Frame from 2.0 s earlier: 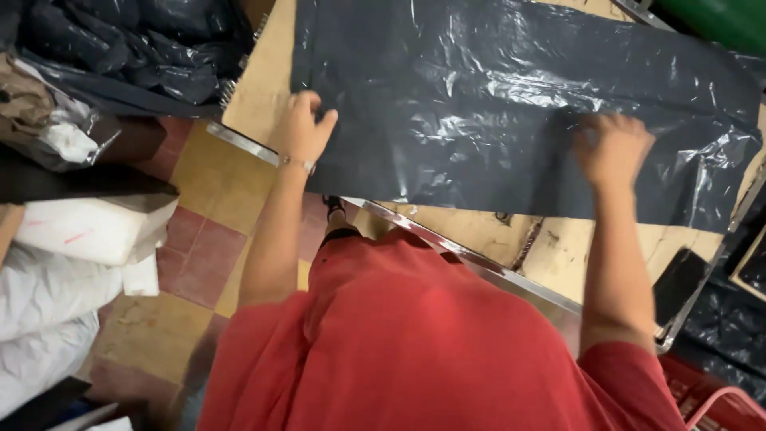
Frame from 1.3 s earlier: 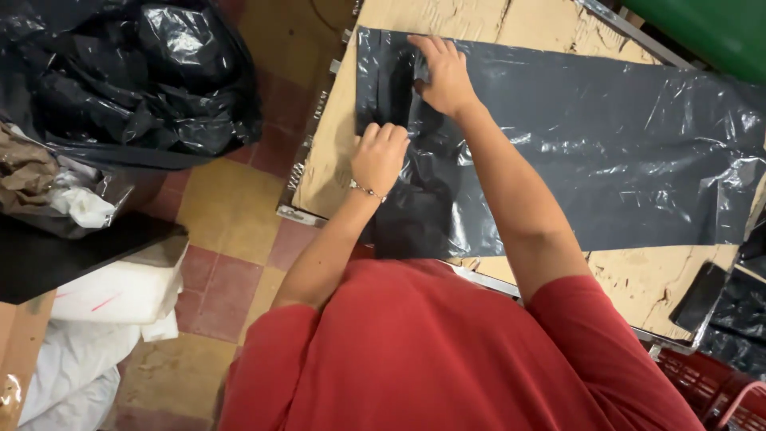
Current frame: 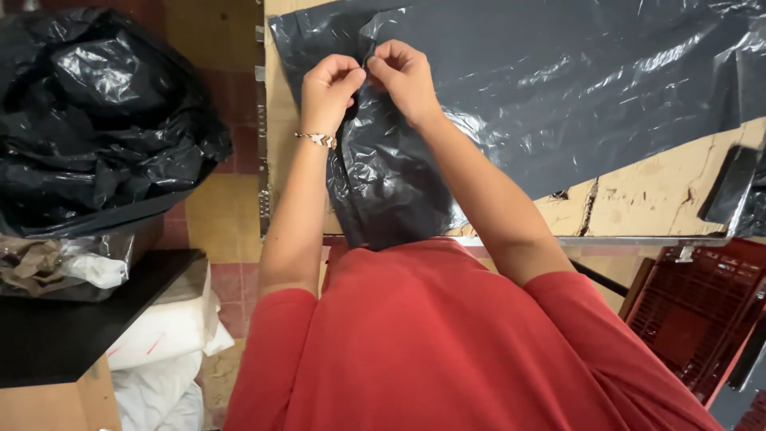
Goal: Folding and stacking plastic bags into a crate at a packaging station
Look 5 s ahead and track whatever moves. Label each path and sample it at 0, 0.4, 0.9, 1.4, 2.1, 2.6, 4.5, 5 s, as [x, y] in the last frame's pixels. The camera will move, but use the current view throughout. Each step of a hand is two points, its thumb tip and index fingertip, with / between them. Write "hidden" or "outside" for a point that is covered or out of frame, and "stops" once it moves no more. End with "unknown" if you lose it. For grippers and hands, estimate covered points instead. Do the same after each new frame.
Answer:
dark gray plastic bag: [515, 96] [513, 100] [516, 100] [520, 95] [526, 92] [531, 87] [418, 127] [473, 42]
left hand: [361, 74]/[361, 73] [370, 78]/[368, 77] [330, 63]/[329, 64] [332, 71]/[314, 66] [384, 87]/[378, 102] [322, 65]/[314, 76] unknown
right hand: [369, 60]/[377, 68] [378, 61]/[382, 67] [415, 59]/[424, 68] [403, 63]/[419, 75] [385, 63]/[397, 59] [401, 63]/[405, 55] outside unknown

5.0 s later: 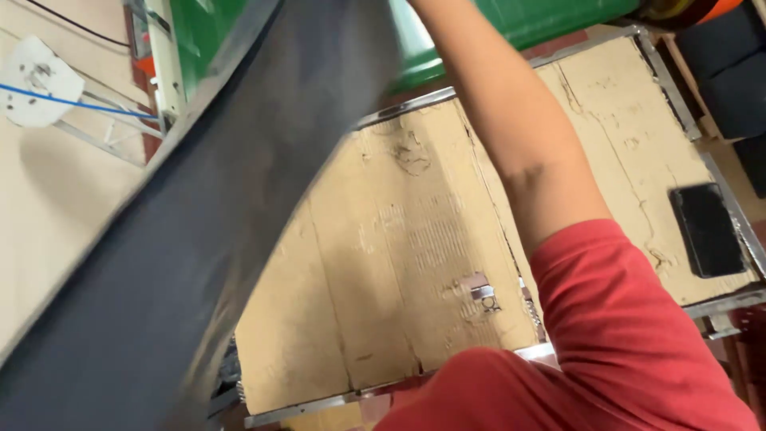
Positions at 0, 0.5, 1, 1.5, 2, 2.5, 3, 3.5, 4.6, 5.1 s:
dark gray plastic bag: [341, 243] [334, 171] [366, 183] hidden hidden hidden hidden hidden [348, 136] [348, 136]

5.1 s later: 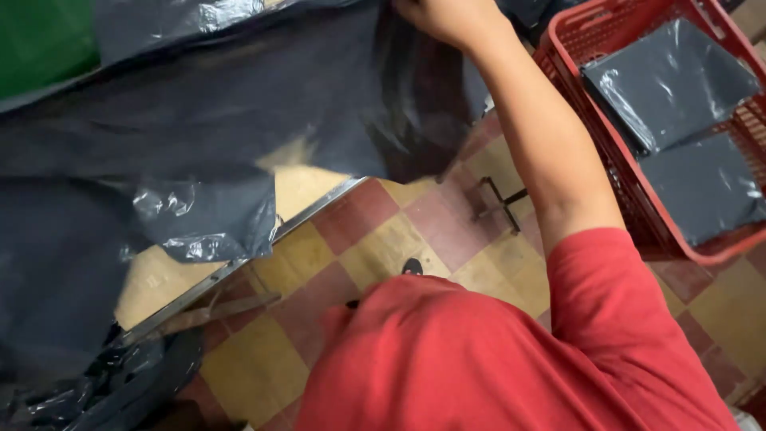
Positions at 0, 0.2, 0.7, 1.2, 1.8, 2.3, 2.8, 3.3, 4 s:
dark gray plastic bag: [227, 114] [174, 24] [224, 156] [241, 115] [265, 100] [261, 93] [262, 98] [261, 93] [258, 103]
right hand: [408, 33]/[407, 10] outside [388, 113]/[386, 109] [400, 38]/[362, 18] [355, 12]/[351, 7] [351, 16]/[345, 7] [352, 2]/outside outside [341, 2]/outside

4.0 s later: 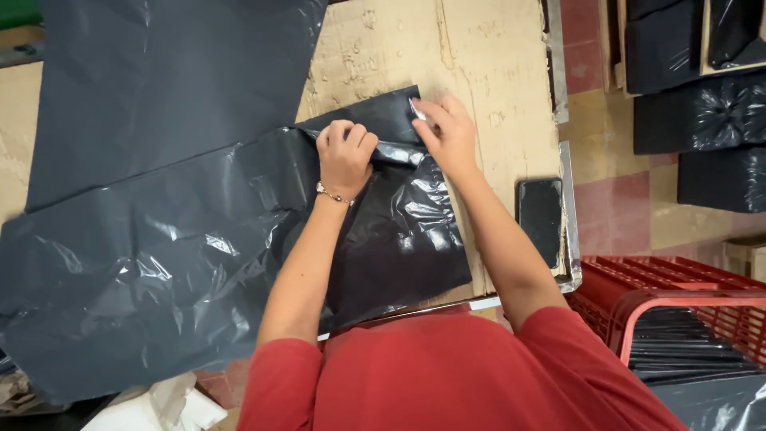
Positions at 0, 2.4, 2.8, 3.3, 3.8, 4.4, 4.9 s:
dark gray plastic bag: [239, 245] outside outside [13, 182] [98, 120] [176, 116] [34, 205]
left hand: [362, 140]/[371, 145] [78, 340]/[57, 319] [113, 429]/[99, 407] unknown
right hand: [412, 120]/[412, 105] [17, 348]/[48, 336] unknown

